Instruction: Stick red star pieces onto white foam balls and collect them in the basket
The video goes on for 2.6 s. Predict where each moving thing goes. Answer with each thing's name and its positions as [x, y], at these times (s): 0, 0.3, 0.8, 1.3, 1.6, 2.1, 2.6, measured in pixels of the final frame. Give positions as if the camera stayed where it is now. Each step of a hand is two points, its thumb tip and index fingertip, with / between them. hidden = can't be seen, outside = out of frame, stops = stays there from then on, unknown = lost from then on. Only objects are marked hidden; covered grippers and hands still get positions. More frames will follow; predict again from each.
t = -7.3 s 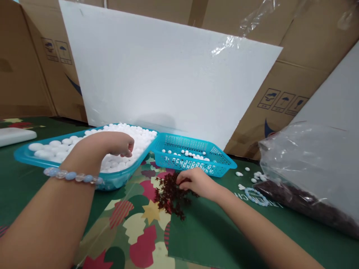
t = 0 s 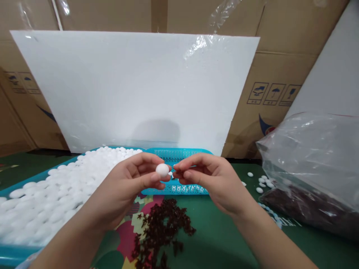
white foam ball: [163, 171] [165, 174] [164, 178] [165, 181] [165, 182] [166, 181] [167, 185]
red star piece: [176, 174] [179, 179] [173, 182] [174, 183] stops
left hand: [166, 172]/[164, 167] [169, 176]/[165, 170] [171, 187]/[168, 173] [176, 191]/[169, 178] [174, 194]/[168, 180] [171, 191]/[170, 182] [175, 193]/[171, 190]
right hand: [181, 179]/[182, 172] [179, 186]/[185, 179] [177, 184]/[177, 182] [176, 183]/[177, 180] [178, 187]/[176, 183] [177, 186]/[175, 187] [181, 182]/[174, 198]

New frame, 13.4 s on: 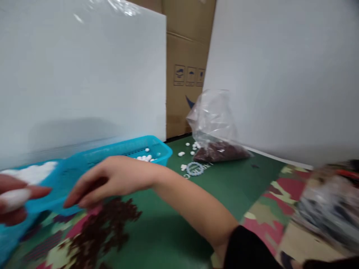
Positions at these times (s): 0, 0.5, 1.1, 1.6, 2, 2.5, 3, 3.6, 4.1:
white foam ball: [30, 207] [57, 199] outside hidden [6, 214] outside outside hidden outside
red star piece: hidden hidden [18, 219] [22, 212] [25, 206] hidden hidden hidden hidden
right hand: [81, 208]/[62, 216] [79, 216]/[71, 210] [25, 218]/[6, 212] unknown

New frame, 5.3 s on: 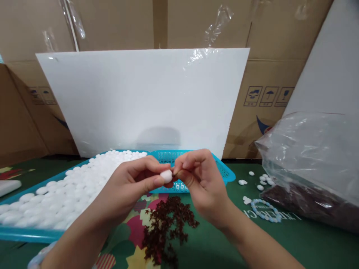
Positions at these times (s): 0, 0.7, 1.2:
white foam ball: [167, 176] [191, 153] [201, 136]
left hand: [169, 177]/[171, 177] [200, 153]/[196, 146] [203, 135]/[206, 135]
right hand: [180, 172]/[187, 172] [201, 150]/[197, 154] [241, 133]/[250, 129]

